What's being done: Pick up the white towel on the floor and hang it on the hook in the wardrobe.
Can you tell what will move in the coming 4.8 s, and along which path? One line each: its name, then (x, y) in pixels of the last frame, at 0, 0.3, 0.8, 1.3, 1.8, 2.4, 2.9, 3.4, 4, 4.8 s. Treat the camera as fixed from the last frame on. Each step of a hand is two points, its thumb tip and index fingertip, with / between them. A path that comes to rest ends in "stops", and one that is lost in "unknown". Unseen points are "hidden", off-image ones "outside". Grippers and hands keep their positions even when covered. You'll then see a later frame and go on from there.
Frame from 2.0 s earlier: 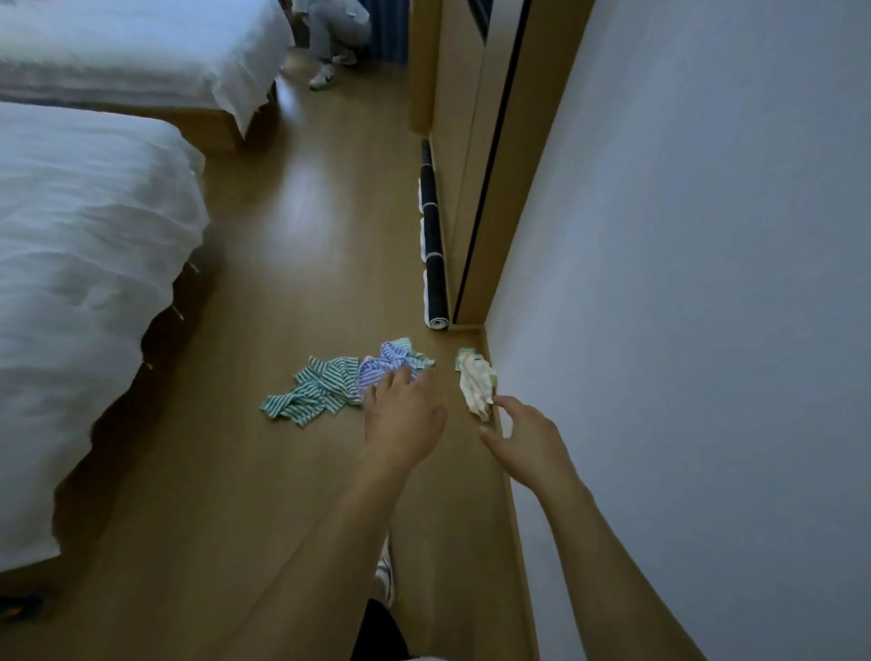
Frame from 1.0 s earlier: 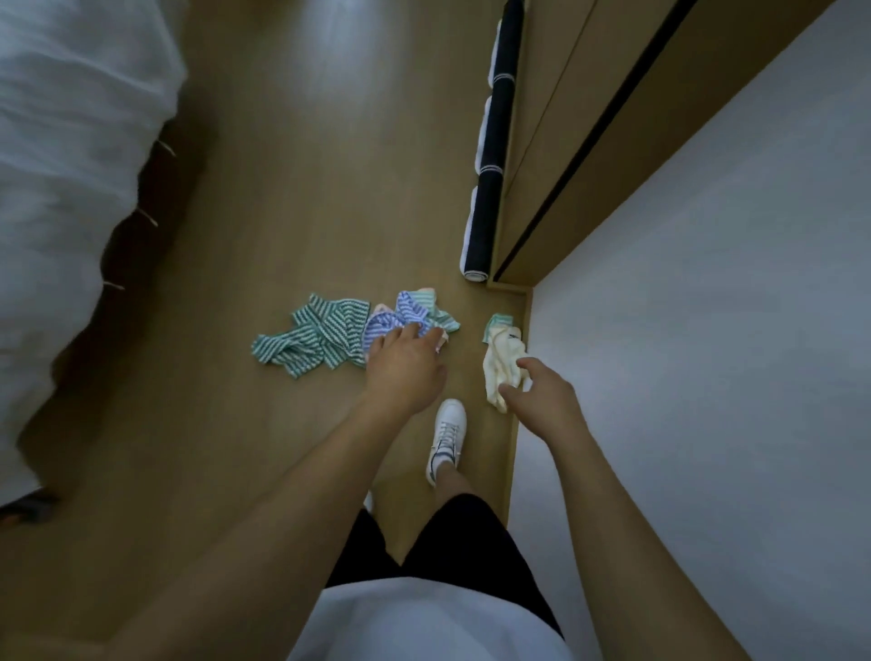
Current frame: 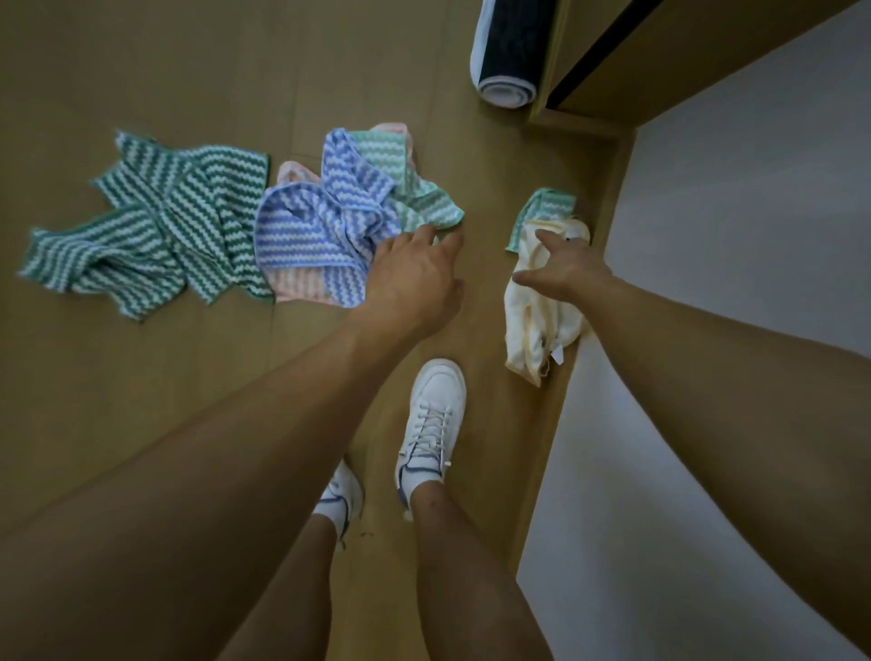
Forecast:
white towel with yellow trim and bear print: (539, 303) (542, 290) (575, 288) hidden hidden hidden hidden hidden hidden hidden
left hand: (458, 278)/(452, 230) (453, 282)/(448, 235) (545, 249)/(558, 114) unknown
right hand: (512, 272)/(543, 229) (532, 267)/(559, 251) (707, 258)/(722, 236) unknown

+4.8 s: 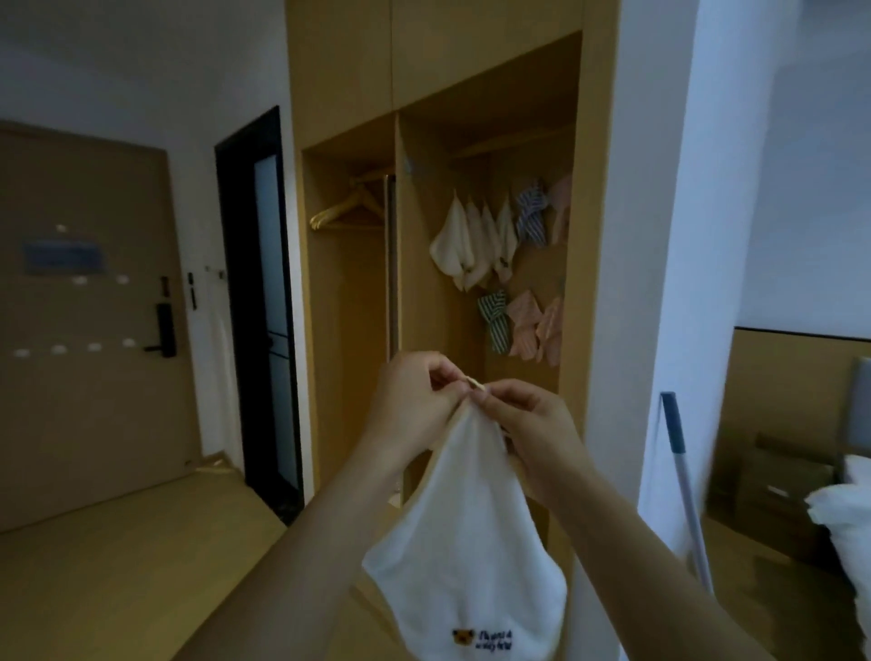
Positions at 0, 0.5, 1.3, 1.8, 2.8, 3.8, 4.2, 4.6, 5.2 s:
white towel with yellow trim and bear print: (468, 545) (456, 408) (412, 324) (428, 286) (429, 247) (433, 252) (432, 254) (431, 250) (415, 246)
left hand: (468, 382)/(471, 383) (448, 331)/(447, 336) (422, 270)/(415, 264) (428, 232)/(432, 228) (424, 193)/(426, 190) (422, 203)/(427, 200) (418, 217)/(425, 211) (412, 241)/(419, 239) (426, 297)/(430, 277)
right hand: (474, 393)/(469, 396) (452, 331)/(447, 333) (427, 260)/(425, 264) (441, 221)/(441, 224) (434, 179)/(443, 177) (438, 188)/(445, 183) (440, 217)/(441, 214) (453, 245)/(455, 243) (435, 297)/(441, 284)

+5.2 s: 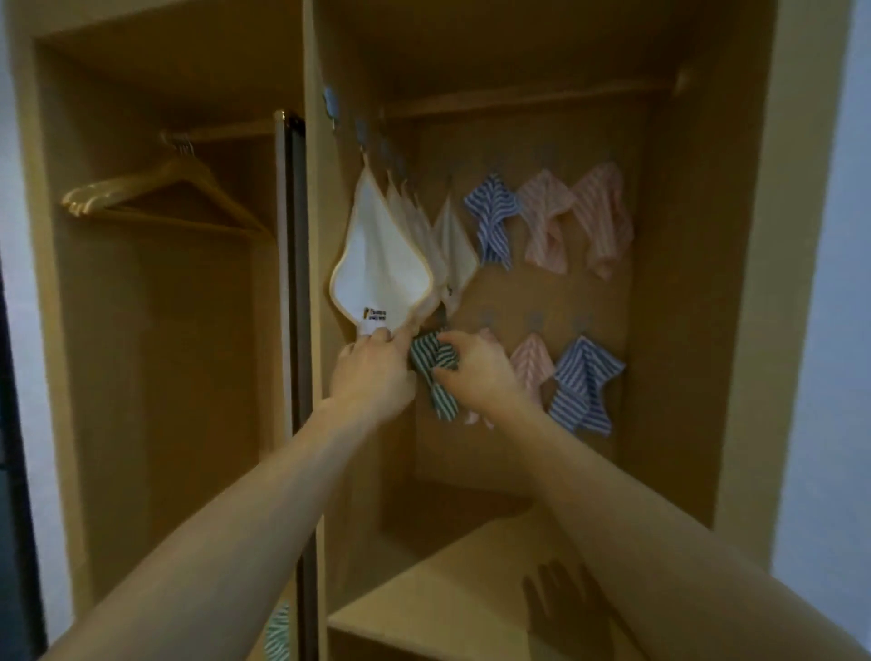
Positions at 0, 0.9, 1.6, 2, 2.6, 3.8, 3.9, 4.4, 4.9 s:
left hand: (411, 369)/(409, 325) outside unknown
right hand: (435, 368)/(438, 339) outside unknown

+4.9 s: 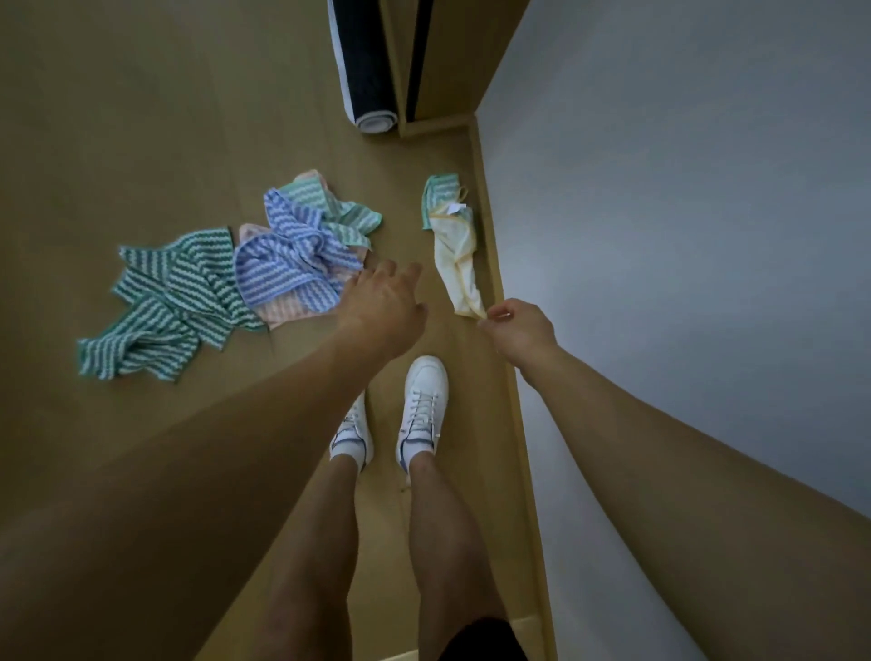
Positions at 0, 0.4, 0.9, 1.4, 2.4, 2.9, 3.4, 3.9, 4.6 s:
white towel with yellow trim and bear print: (456, 256) (456, 256) (456, 256) (456, 257) (454, 263) (447, 207) hidden hidden hidden
left hand: (425, 302)/(416, 261) (420, 304)/(418, 277) (418, 295)/(415, 270) (418, 281)/(417, 253) (425, 260)/(420, 223) (453, 169)/(468, 104) unknown
right hand: (477, 320)/(485, 313) (462, 332)/(463, 318) (470, 328)/(472, 308) (465, 283)/(466, 262) (464, 252)/(460, 240) (457, 146)/(491, 114) unknown

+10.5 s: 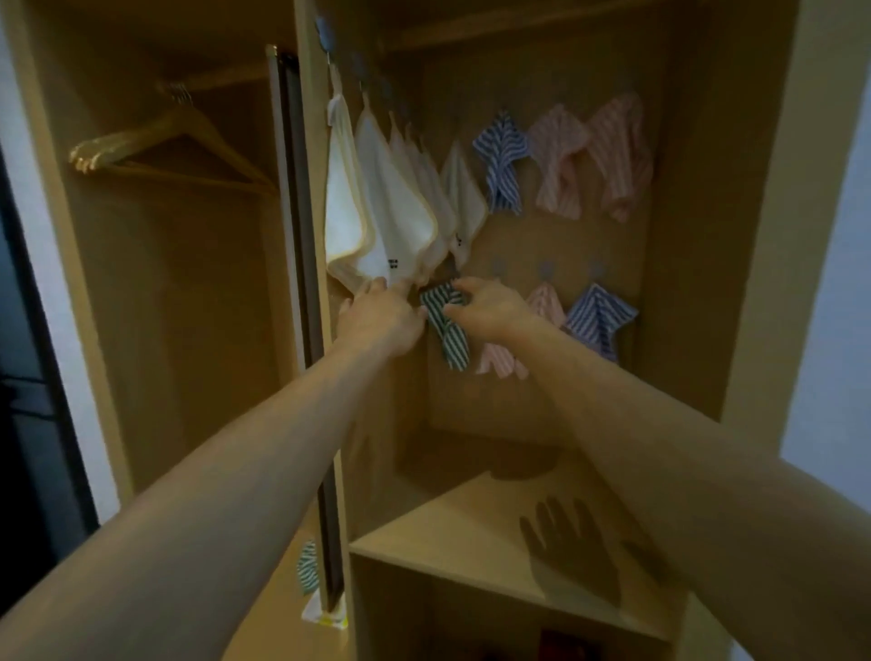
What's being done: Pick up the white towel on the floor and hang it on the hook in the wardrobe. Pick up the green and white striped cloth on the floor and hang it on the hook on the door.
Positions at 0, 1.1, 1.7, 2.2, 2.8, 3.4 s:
left hand: (424, 302)/(407, 276) outside unknown
right hand: (444, 301)/(455, 278) outside unknown

